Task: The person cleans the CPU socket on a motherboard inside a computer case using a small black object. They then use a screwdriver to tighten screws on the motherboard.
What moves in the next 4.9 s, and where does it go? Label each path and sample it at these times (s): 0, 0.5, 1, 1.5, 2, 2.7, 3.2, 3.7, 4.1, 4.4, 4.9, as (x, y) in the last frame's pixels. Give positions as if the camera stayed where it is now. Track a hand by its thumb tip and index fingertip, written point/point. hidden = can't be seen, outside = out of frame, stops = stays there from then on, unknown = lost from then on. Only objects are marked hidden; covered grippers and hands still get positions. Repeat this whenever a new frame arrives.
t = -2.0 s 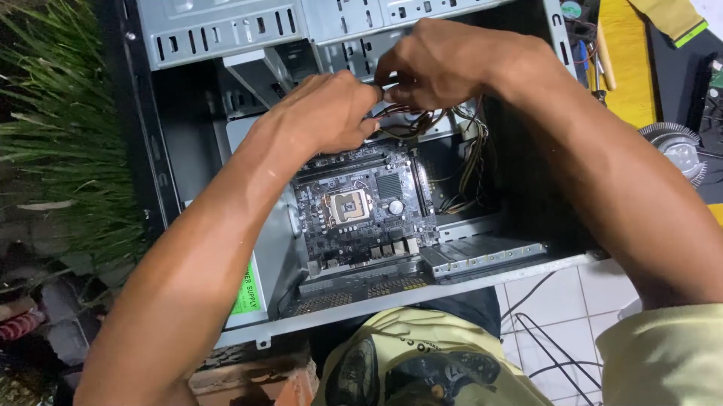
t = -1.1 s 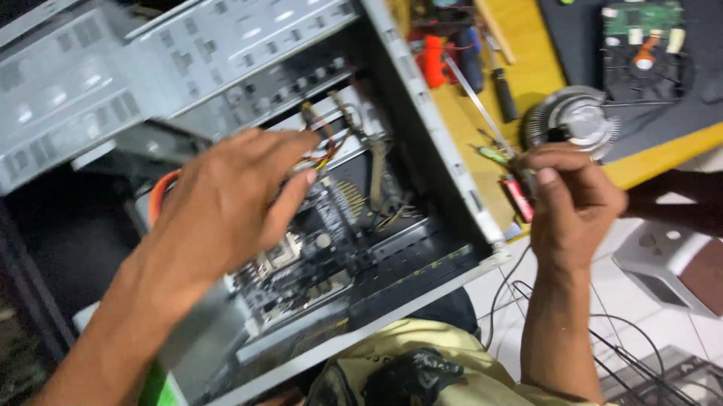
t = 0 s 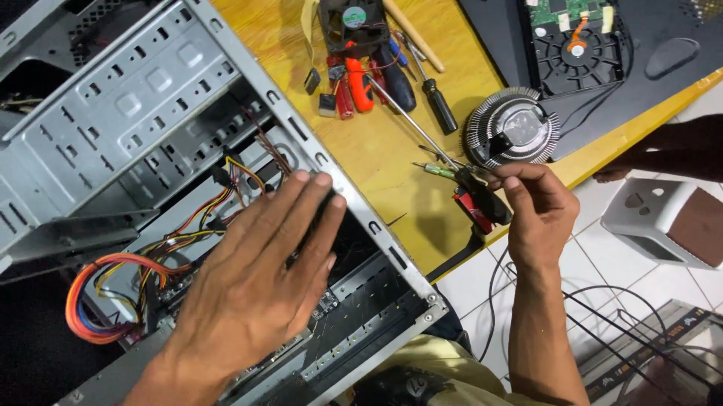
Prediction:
black square case fan with cable: (354, 20) (354, 20) (354, 20) (354, 20) (354, 20) (365, 38) (363, 38) (363, 38) (354, 42) stops
left hand: (336, 255)/(341, 199) (121, 273)/(108, 241) (142, 266)/(146, 267) (150, 265)/(154, 254) (155, 268)/(164, 255) (162, 271)/(170, 254) (166, 272)/(171, 259) (164, 275)/(172, 254) (165, 281)/(171, 260) (167, 282)/(175, 260) (172, 282)/(178, 258)
right hand: (508, 175)/(501, 172) (450, 158)/(442, 145) (380, 128)/(381, 90) (376, 108)/(376, 70) (382, 104)/(383, 98) (448, 70)/(445, 65) (471, 92)/(457, 83) (430, 148)/(436, 142) (426, 130)/(423, 133) (417, 146)/(418, 154) (414, 121)/(413, 102)

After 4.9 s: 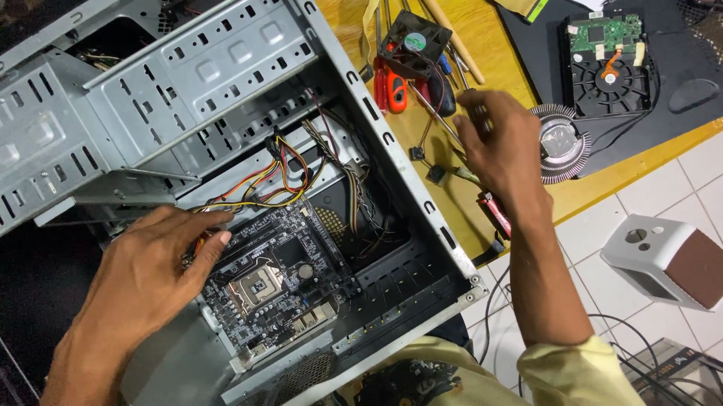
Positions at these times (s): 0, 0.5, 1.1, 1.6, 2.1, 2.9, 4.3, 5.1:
black square case fan with cable: (415, 44) (409, 50) (437, 34) (538, 24) (259, 183) outside outside outside
left hand: (223, 238)/(226, 218) (220, 235)/(222, 216) (219, 237)/(219, 212) (212, 236)/(214, 209) (144, 347)/(72, 218) outside/(236, 349) outside/(259, 364) outside/(262, 369)
right hand: (460, 118)/(461, 100) (436, 71)/(434, 64) (475, 45)/(472, 50) (604, 1)/(586, 20) (378, 202)/(366, 166) (280, 347)/(281, 344) (309, 365)/(293, 331) (271, 396)/(256, 365)

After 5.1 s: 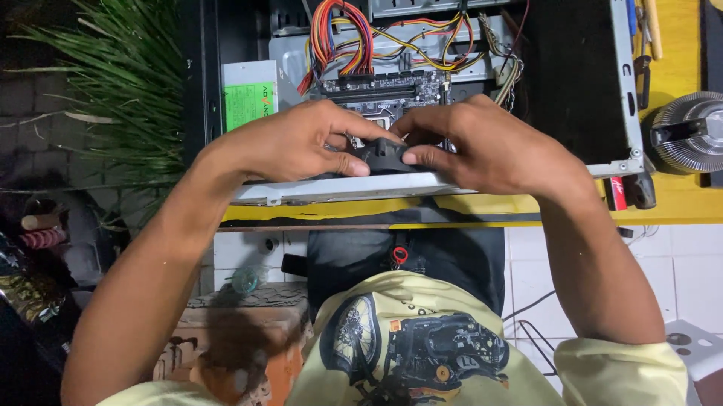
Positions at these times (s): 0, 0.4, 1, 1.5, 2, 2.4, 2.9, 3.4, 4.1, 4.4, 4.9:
black square case fan with cable: (382, 157) (374, 161) (375, 164) (376, 161) (399, 164) (402, 166) (410, 166) (419, 160) (431, 164) stops
left hand: (369, 174)/(399, 143) (359, 171)/(393, 149) (358, 172)/(389, 155) (359, 169)/(388, 150) (382, 168)/(402, 159) (384, 170)/(410, 159) (395, 175)/(408, 166) (406, 161)/(412, 155) (422, 165)/(422, 168) (429, 162)/(422, 168) (433, 162)/(428, 167)
right hand: (403, 161)/(395, 138) (393, 164)/(394, 154) (401, 160)/(403, 162) (403, 156)/(404, 154) (428, 160)/(429, 163) (431, 162)/(431, 165) (430, 167)/(429, 161) (443, 154)/(424, 140) (449, 176)/(429, 160) (450, 169)/(433, 161) (447, 183)/(437, 165)

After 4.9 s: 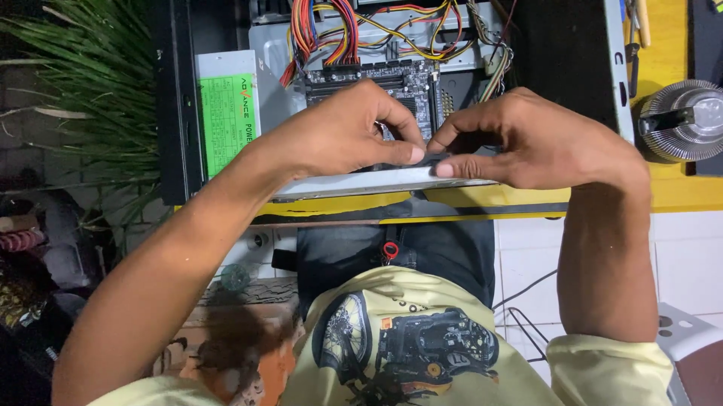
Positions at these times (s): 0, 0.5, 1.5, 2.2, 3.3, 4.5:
black square case fan with cable: (429, 160) (411, 161) (340, 166) (335, 166) (339, 164) (350, 164)
left hand: (425, 158)/(420, 163) (388, 167)/(400, 166) (316, 165)/(297, 174) (312, 167)/(291, 174) (317, 157)/(310, 163) (338, 168)/(339, 167)
right hand: (440, 180)/(429, 160) (434, 159)/(435, 162) (362, 162)/(361, 166) (358, 166)/(353, 165) (366, 170)/(354, 161) (362, 163)/(360, 159)

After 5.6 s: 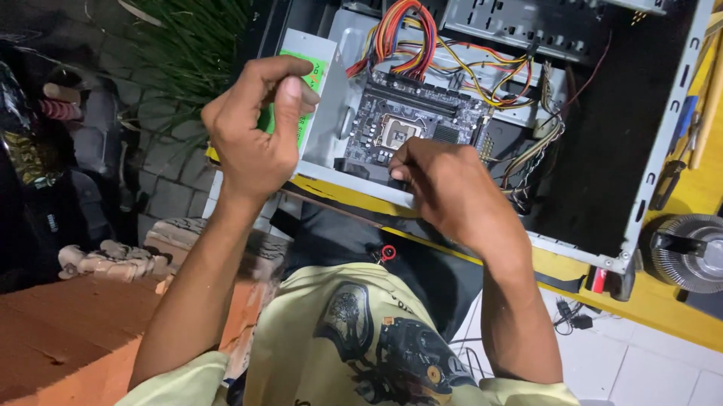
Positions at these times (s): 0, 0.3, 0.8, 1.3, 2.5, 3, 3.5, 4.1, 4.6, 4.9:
black square case fan with cable: (378, 175) (378, 174) (376, 174) (373, 172) (368, 171) (366, 164) (366, 167) (359, 170) (350, 168) (342, 165)
left hand: (293, 83)/(307, 71) (278, 88)/(290, 75) (331, 111)/(336, 108) (331, 145)/(338, 159) (335, 155)/(321, 160) (343, 188)/(333, 152) (343, 191)/(334, 161) (337, 155)/(338, 162) (325, 156)/(335, 166) (328, 148)/(343, 156)
right hand: (403, 171)/(404, 179) (403, 168)/(404, 177) (407, 170)/(399, 176) (412, 172)/(394, 172) (395, 169)/(391, 176) (400, 164)/(396, 173) (392, 165)/(392, 171) (381, 170)/(386, 182) (368, 165)/(377, 175) (360, 160)/(366, 167)

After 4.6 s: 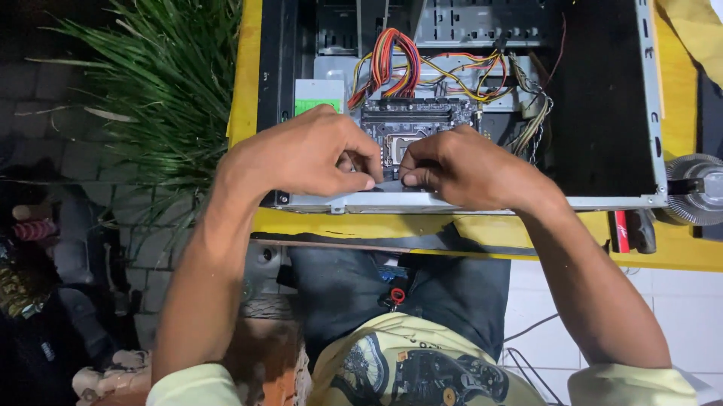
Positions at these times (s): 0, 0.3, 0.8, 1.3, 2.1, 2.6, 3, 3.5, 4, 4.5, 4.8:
black square case fan with cable: (389, 185) (380, 185) (381, 185) (379, 186) (401, 184) (400, 184) (398, 186) (407, 187) stops
left hand: (365, 180)/(376, 187) (366, 172)/(381, 175) (361, 161)/(373, 166) (361, 165)/(367, 176) (374, 176)/(389, 177) (377, 179)/(396, 174) (369, 179)/(378, 186) (389, 189)/(379, 193) (391, 195)/(386, 192) (394, 200)/(398, 183) (392, 211)/(402, 182)
right hand: (404, 178)/(413, 186) (394, 176)/(400, 182) (395, 176)/(400, 186) (394, 176)/(402, 188) (419, 176)/(426, 185) (425, 175)/(431, 192) (424, 164)/(435, 195) (416, 170)/(439, 200) (419, 160)/(431, 197) (421, 149)/(438, 199) (415, 164)/(462, 186)

